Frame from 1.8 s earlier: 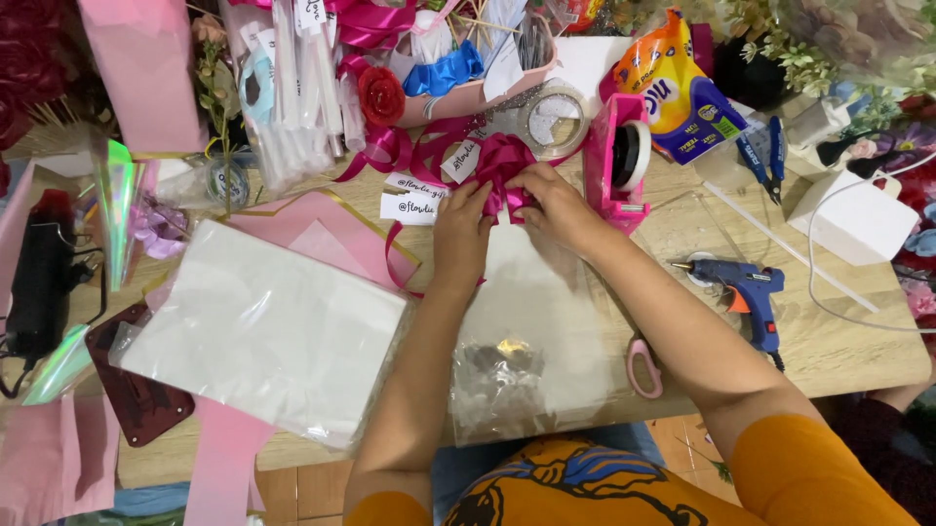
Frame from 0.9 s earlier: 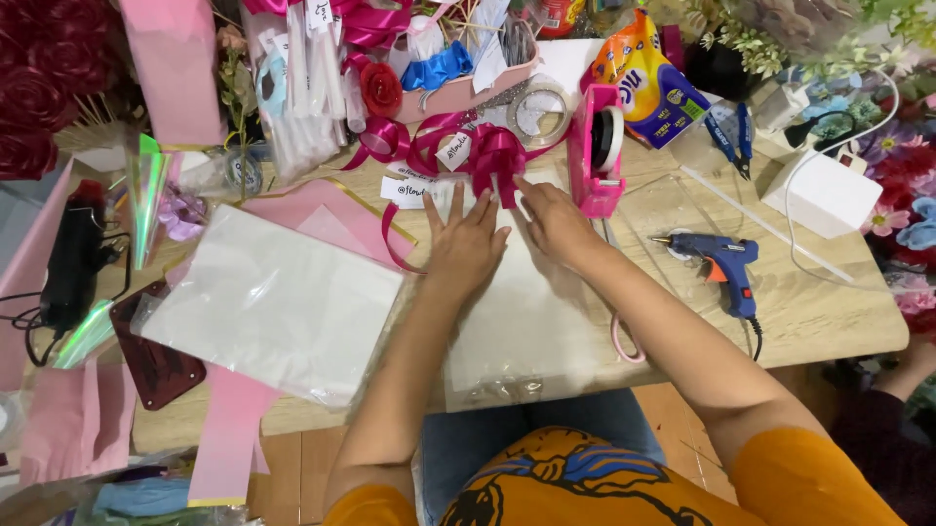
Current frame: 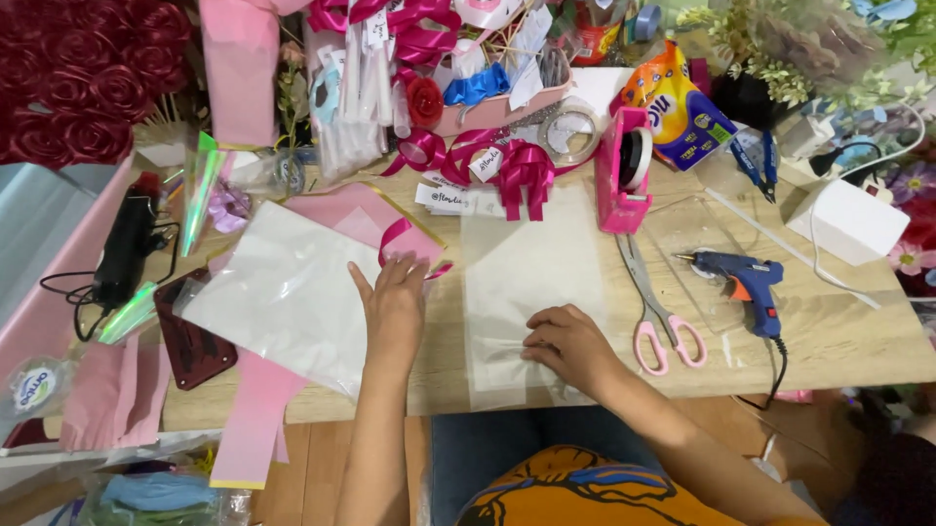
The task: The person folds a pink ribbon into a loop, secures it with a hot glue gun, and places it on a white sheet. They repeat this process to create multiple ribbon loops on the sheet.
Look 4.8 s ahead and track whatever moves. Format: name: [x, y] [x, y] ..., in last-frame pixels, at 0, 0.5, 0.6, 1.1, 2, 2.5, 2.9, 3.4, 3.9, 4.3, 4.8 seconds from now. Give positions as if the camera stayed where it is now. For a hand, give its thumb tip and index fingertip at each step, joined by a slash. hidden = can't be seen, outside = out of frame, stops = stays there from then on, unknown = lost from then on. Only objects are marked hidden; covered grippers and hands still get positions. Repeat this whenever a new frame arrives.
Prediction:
short pink satin ribbon strip: [383, 254] [383, 254] [383, 254] [383, 254] [383, 254] [390, 262] [471, 259] [612, 294] [583, 266] [571, 276] [544, 273]
left hand: [419, 283]/[426, 267] [474, 307]/[499, 314] [504, 307]/[513, 296] [514, 264]/[505, 247] [513, 266]/[502, 240] [399, 248]/[398, 245] [472, 271]/[465, 237] [585, 304]/[593, 295] [561, 279]/[572, 271] [560, 308]/[569, 281] [539, 308]/[549, 283]
right hand: [525, 351]/[528, 343] [575, 332]/[574, 327] [586, 341]/[584, 337] [714, 339]/[647, 318] [587, 323]/[586, 294] [668, 317]/[669, 298] [631, 306]/[631, 283] [625, 309]/[614, 306] [610, 280]/[605, 274] [601, 275]/[607, 264] [585, 273]/[581, 261]

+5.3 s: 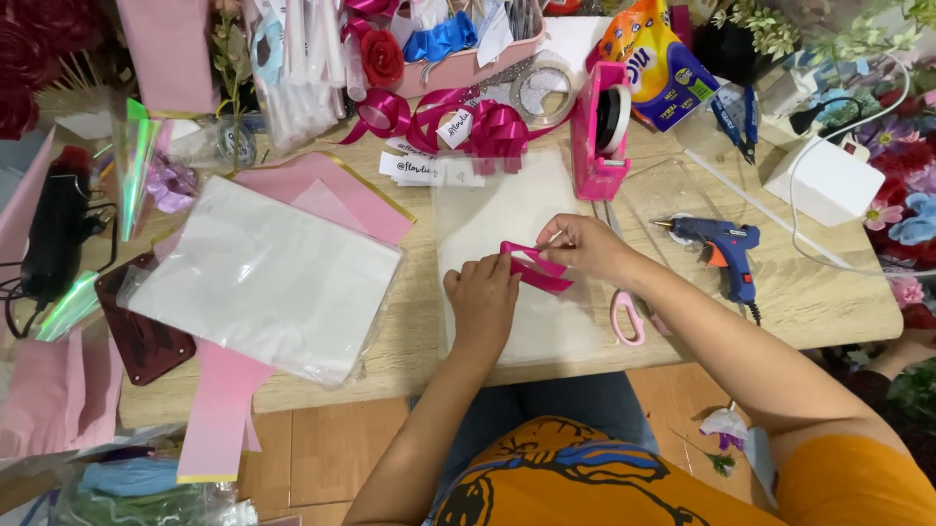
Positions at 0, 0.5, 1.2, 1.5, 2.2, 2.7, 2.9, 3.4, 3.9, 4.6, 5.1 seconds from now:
blue hot glue gun: [727, 241] [727, 241] [727, 241] [723, 246] [712, 233] [618, 244] [616, 244] [602, 251] [601, 259] [690, 239] [694, 245]
left hand: [516, 274]/[510, 254] [517, 274]/[509, 266] [518, 284]/[535, 255] [529, 278]/[538, 254] [523, 276]/[533, 254] [523, 280]/[532, 256] [523, 279]/[532, 255] [522, 280]/[531, 256] [522, 281]/[531, 257] [520, 275]/[530, 250] [495, 305]/[508, 300]
right hand: [545, 260]/[538, 245] [542, 266]/[534, 252] [703, 263]/[723, 252] [719, 278]/[752, 262] [710, 268]/[694, 263] [617, 271]/[628, 268] [619, 270]/[629, 263] [614, 283]/[630, 267] [627, 293]/[631, 264] [691, 279]/[665, 272] [696, 290]/[679, 281]

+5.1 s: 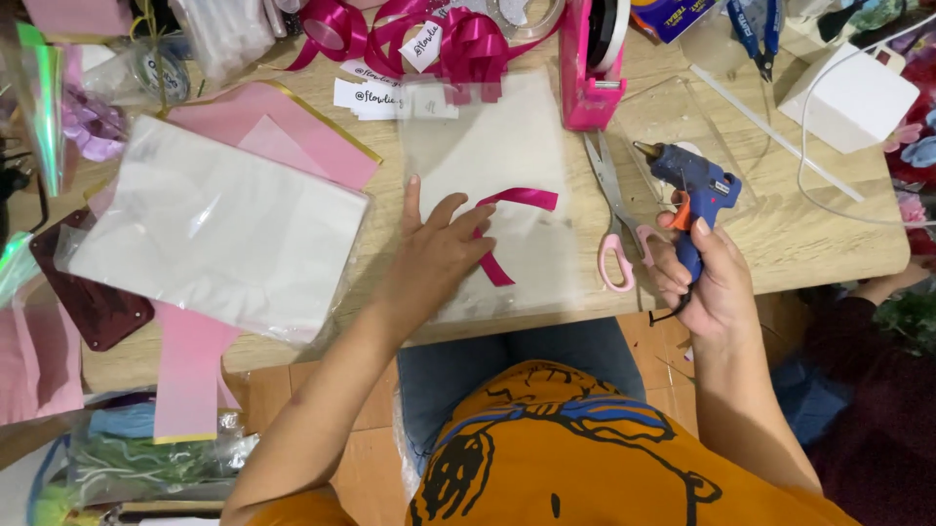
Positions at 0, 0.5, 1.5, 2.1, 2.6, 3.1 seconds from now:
short pink satin ribbon strip: [481, 207] [480, 199] [475, 185] stops
blue hot glue gun: [696, 180] [681, 190] [598, 214] [571, 229] [634, 183] [747, 165]
left hand: [475, 253]/[489, 247] [489, 244]/[498, 238] [505, 243]/[509, 227] [503, 243]/[510, 228] [487, 239]/[507, 228] [503, 236]/[512, 227]
right hand: [694, 231]/[676, 221] [677, 233]/[656, 227] [602, 246]/[605, 239] [592, 260]/[600, 235] [646, 226]/[637, 210] [738, 186]/[743, 191]

